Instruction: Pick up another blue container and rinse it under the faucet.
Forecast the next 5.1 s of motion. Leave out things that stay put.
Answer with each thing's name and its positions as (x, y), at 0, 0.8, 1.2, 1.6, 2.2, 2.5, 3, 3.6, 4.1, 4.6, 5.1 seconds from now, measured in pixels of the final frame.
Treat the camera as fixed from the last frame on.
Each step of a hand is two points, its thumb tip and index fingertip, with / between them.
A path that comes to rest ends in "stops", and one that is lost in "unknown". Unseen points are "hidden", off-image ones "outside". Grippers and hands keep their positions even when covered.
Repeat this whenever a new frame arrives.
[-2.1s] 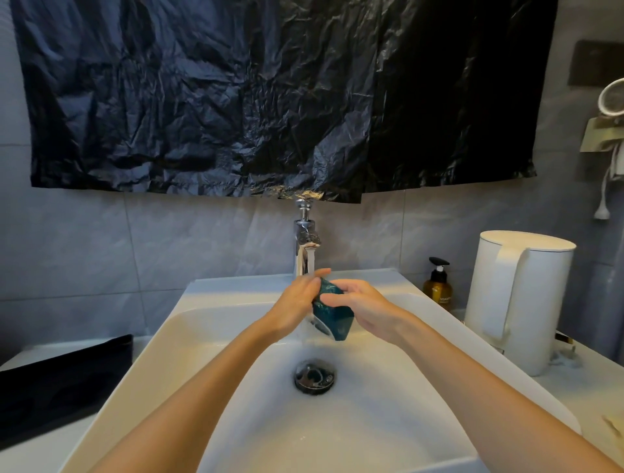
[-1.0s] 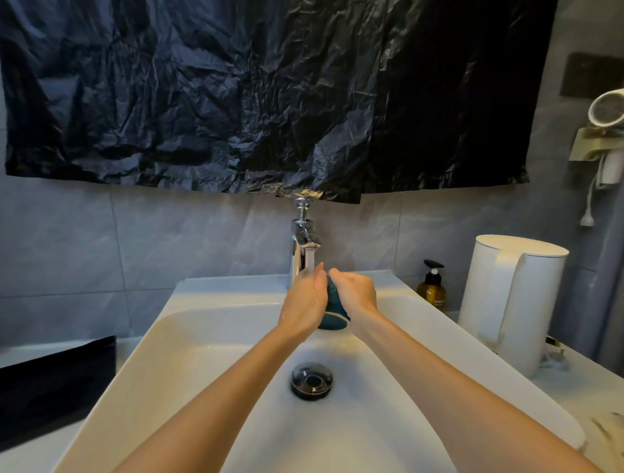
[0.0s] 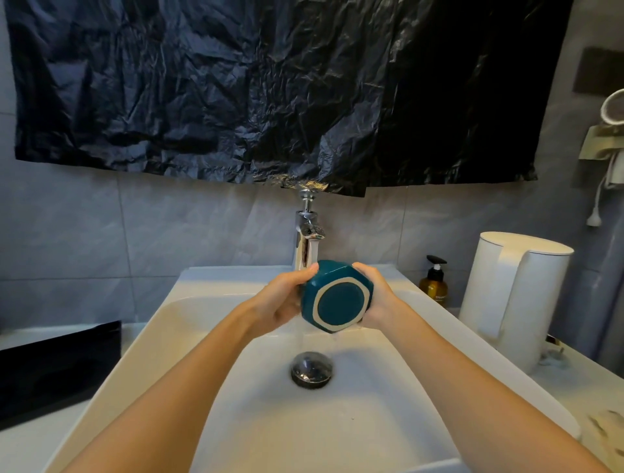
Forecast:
teal hexagonal ceramic container: (336, 296) (333, 299) (325, 297) (319, 294) (323, 300) (325, 298) (320, 301) (325, 297) (333, 287) (325, 305) (334, 294)
left hand: (318, 262)/(334, 274) (322, 264)/(324, 258) (309, 258)/(320, 268) (312, 252)/(322, 271) (309, 259)/(322, 266) (314, 256)/(327, 263) (314, 258)/(323, 277) (312, 260)/(324, 267) (309, 250)/(332, 265) (323, 258)/(330, 274) (315, 256)/(331, 256)
right hand: (346, 267)/(336, 282) (337, 266)/(333, 278) (333, 264)/(328, 274) (333, 255)/(322, 269) (327, 266)/(325, 276) (332, 267)/(327, 275) (321, 258)/(315, 278) (324, 254)/(322, 272) (341, 259)/(330, 271) (322, 262)/(319, 275) (334, 264)/(329, 272)

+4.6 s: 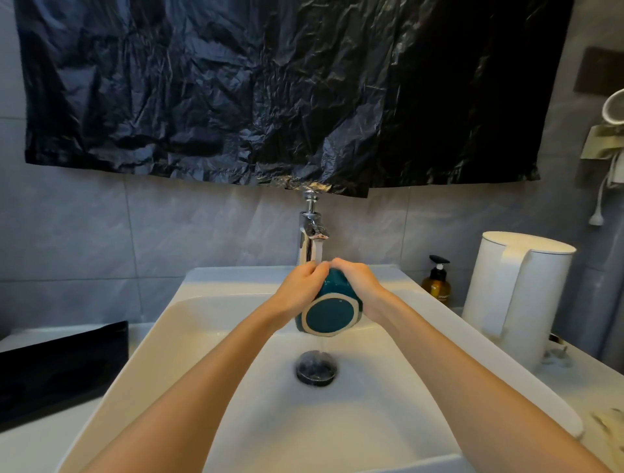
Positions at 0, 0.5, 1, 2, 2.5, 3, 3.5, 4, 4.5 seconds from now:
teal hexagonal ceramic container: (330, 304) (338, 294) (336, 285) (300, 301) (312, 299) (302, 291) (299, 282) (282, 278) (282, 282)
left hand: (328, 258)/(334, 273) (319, 256)/(335, 256) (314, 253)/(333, 265) (294, 263)/(298, 281) (302, 264)/(310, 281) (297, 267)/(302, 277) (295, 264)/(298, 269) (273, 266)/(281, 267) (258, 263)/(269, 270)
right hand: (326, 262)/(323, 275) (338, 264)/(333, 271) (328, 270)/(323, 279) (322, 294)/(302, 264) (336, 276)/(321, 260) (329, 276)/(311, 256) (332, 277)/(320, 259) (304, 311)/(297, 270) (314, 312)/(309, 271)

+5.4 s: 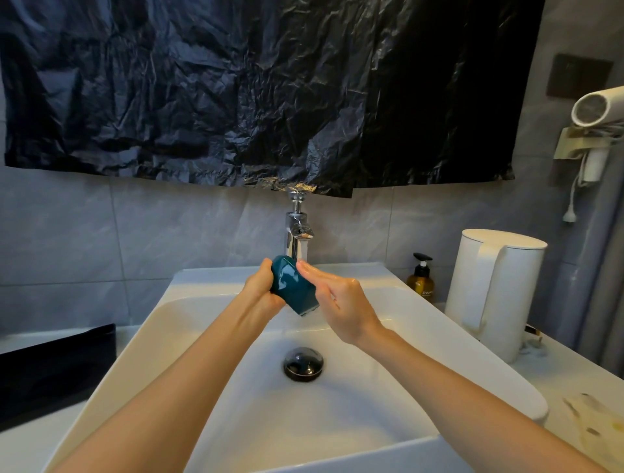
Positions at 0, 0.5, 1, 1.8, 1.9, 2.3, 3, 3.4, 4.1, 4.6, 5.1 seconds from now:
teal hexagonal ceramic container: (293, 286) (294, 288) (290, 286) (303, 290) (306, 291) (317, 291) (348, 282) (344, 280) (338, 276) (324, 294) (179, 315)
left hand: (274, 258)/(288, 269) (282, 259)/(294, 272) (281, 260)/(291, 271) (297, 248)/(308, 265) (303, 249)/(313, 266) (332, 274)/(323, 282) (325, 279)/(316, 277) (329, 291)/(321, 256) (328, 293)/(317, 255) (300, 282)/(295, 274) (136, 317)/(153, 289)
right hand: (315, 280)/(300, 262) (308, 275)/(294, 262) (300, 263)/(289, 253) (309, 196)/(294, 184) (310, 201)/(295, 190) (338, 229)/(330, 226) (367, 268)/(364, 258) (352, 282)/(354, 248) (346, 293)/(347, 250) (345, 284)/(335, 275) (204, 313)/(192, 307)

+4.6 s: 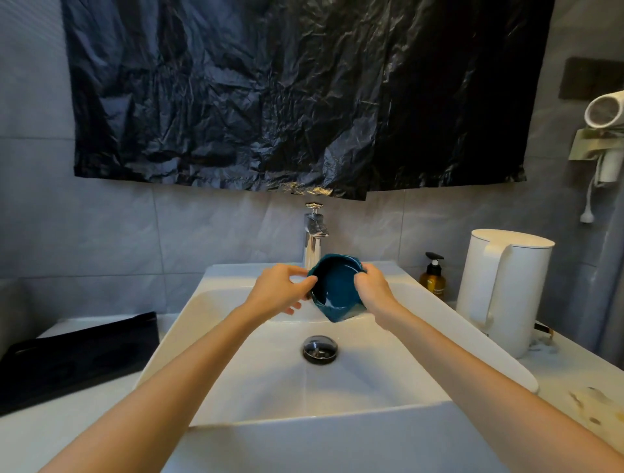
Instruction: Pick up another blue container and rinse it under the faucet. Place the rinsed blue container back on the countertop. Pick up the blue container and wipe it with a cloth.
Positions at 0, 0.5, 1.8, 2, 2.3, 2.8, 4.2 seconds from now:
teal hexagonal ceramic container: (337, 287) (221, 295) outside outside outside stops
teal hexagonal ceramic container: hidden outside outside outside outside outside (362, 308)
left hand: (316, 275)/(311, 268) (186, 295)/(197, 276) outside outside outside outside (329, 326)/(344, 276)
right hand: (356, 277)/(348, 269) (236, 296)/(227, 291) (15, 451)/(15, 462) (11, 453)/(15, 466) outside/(0, 422) outside (359, 306)/(366, 268)

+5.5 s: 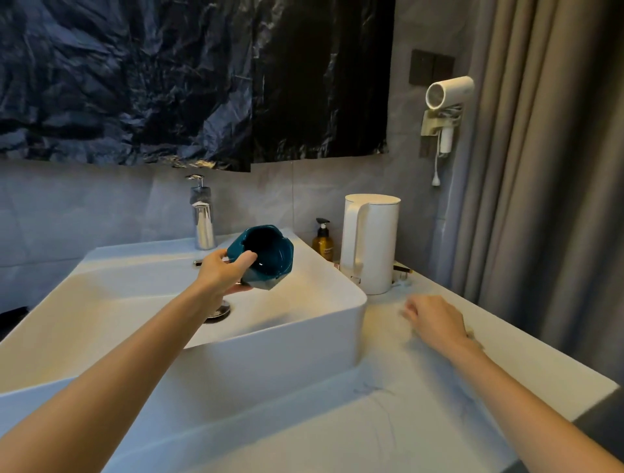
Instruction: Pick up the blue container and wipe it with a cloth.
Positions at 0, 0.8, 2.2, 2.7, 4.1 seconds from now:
teal hexagonal ceramic container: (261, 257) (183, 254) (182, 250) (182, 255) (179, 247)
cream polka-dot cloth: (471, 340) (192, 211) (173, 231) (167, 254) (149, 251)
left hand: (254, 253)/(241, 252) (174, 246)/(173, 245) (165, 238)/(171, 242) (165, 245)/(171, 248) (155, 236)/(163, 242)
right hand: (404, 304)/(409, 312) (229, 169)/(229, 172) (199, 211)/(213, 205) (203, 247)/(184, 253) (186, 254)/(179, 252)

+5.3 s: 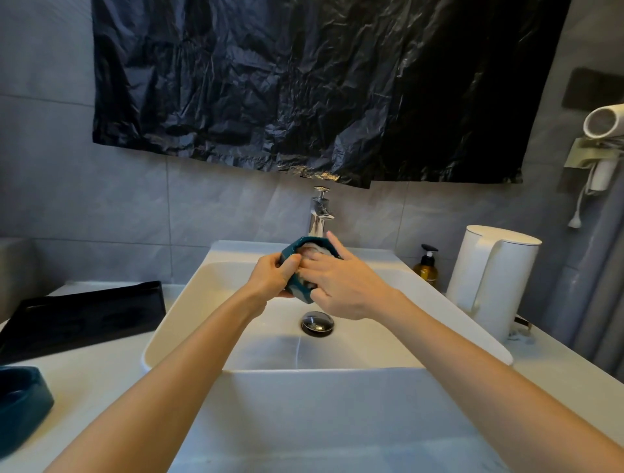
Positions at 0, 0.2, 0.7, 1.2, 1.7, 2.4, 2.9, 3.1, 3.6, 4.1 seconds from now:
teal hexagonal ceramic container: (308, 267) (303, 263) (302, 258) (312, 264) (328, 274) (345, 254) (331, 259) (317, 263) (318, 279) (320, 280)
cream polka-dot cloth: (311, 257) (312, 268) (312, 262) (387, 253) (379, 328) (359, 311) (364, 332) (371, 316) (346, 267) (346, 290)
left hand: (296, 253)/(298, 258) (291, 252)/(292, 256) (290, 249)/(291, 249) (299, 251)/(300, 248) (318, 269)/(323, 247) (323, 244)/(339, 255) (324, 249)/(323, 253) (316, 252)/(315, 252) (323, 266)/(322, 262) (331, 268)/(331, 268)
right hand: (308, 283)/(292, 273) (320, 298)/(299, 257) (312, 284)/(306, 277) (391, 212)/(388, 222) (339, 262)/(339, 264) (357, 256)/(369, 243) (322, 280)/(349, 263) (360, 242)/(380, 248) (340, 249)/(349, 227) (336, 219)/(348, 212)

